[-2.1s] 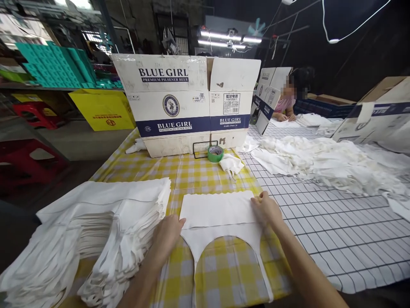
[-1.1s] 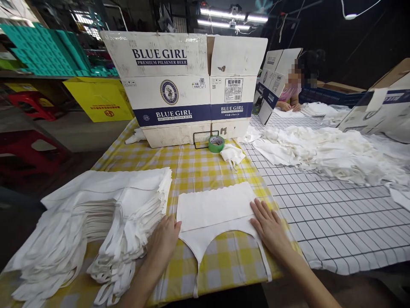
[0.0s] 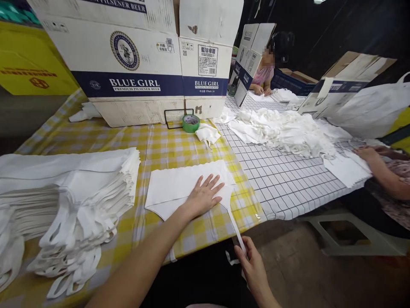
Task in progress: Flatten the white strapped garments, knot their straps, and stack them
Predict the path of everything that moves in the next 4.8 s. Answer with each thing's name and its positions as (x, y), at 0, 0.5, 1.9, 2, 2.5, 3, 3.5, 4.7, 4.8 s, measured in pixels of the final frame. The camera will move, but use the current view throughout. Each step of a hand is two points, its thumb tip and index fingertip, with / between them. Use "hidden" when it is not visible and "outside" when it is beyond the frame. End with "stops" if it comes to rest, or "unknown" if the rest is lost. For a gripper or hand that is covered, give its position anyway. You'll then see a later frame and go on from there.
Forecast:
right hand: (238, 246)/(237, 243) (269, 277)/(266, 271) (256, 222)/(247, 213) (251, 220)/(245, 214) (223, 191)/(221, 194) (213, 183)/(212, 185) (211, 183)/(210, 185) (219, 195)/(217, 188) (227, 205)/(225, 198)

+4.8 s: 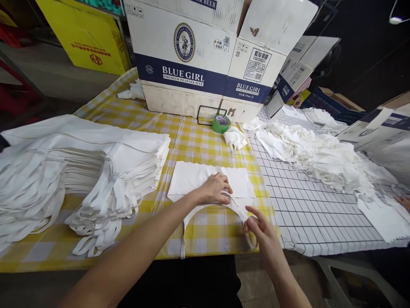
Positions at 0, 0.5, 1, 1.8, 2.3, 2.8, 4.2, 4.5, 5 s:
white strapped garment: (211, 187) (214, 189) (212, 192) (194, 219) (196, 207) (201, 199) (211, 193) stops
left hand: (231, 202)/(232, 195) (212, 193)/(223, 185) (182, 207)/(192, 192) outside/(262, 286) (225, 277)/(229, 294) (206, 254)/(210, 271) (195, 191)/(196, 193) stops
right hand: (251, 217)/(247, 208) (247, 279)/(244, 270) (186, 282)/(182, 297) outside/(239, 285) (247, 247)/(243, 249) (222, 236)/(214, 233) (209, 194)/(202, 194) stops

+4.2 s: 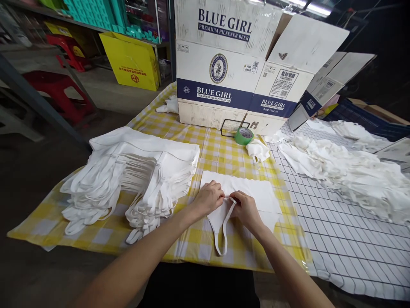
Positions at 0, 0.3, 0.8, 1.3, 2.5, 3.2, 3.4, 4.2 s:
white strapped garment: (239, 202) (240, 202) (239, 202) (239, 203) (242, 199) (236, 193) (236, 194) (237, 197)
left hand: (223, 198)/(224, 200) (224, 198)/(224, 200) (224, 196)/(223, 199) (223, 200)/(224, 200) (216, 204)/(226, 202) (218, 193)/(218, 178) (208, 184)/(205, 173) (212, 177)/(210, 172)
right hand: (237, 203)/(230, 202) (238, 202)/(231, 201) (237, 202)/(230, 202) (236, 203)/(228, 203) (218, 299)/(225, 255) (270, 194)/(268, 183) (281, 192)/(279, 183) unknown

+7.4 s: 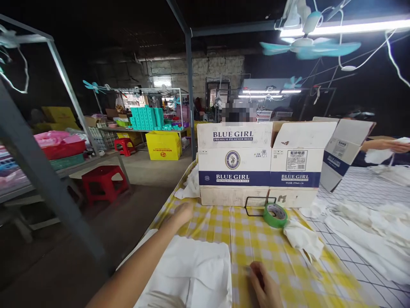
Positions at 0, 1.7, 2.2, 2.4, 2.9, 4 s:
bunch of crumpled white garments: (190, 186) hidden (191, 209) (190, 206) (188, 216) (181, 216)
right hand: (252, 273)/(251, 271) (199, 195)/(197, 195) (200, 198)/(198, 197) (195, 220)/(204, 205) (194, 226)/(194, 223) (182, 216)/(179, 205)

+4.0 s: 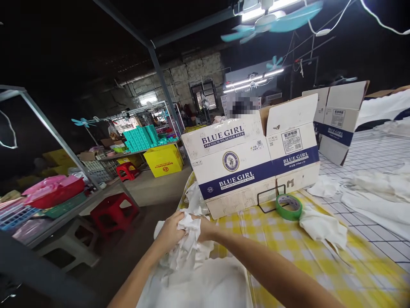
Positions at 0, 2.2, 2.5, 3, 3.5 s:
bunch of crumpled white garments: (184, 241) hidden hidden hidden outside

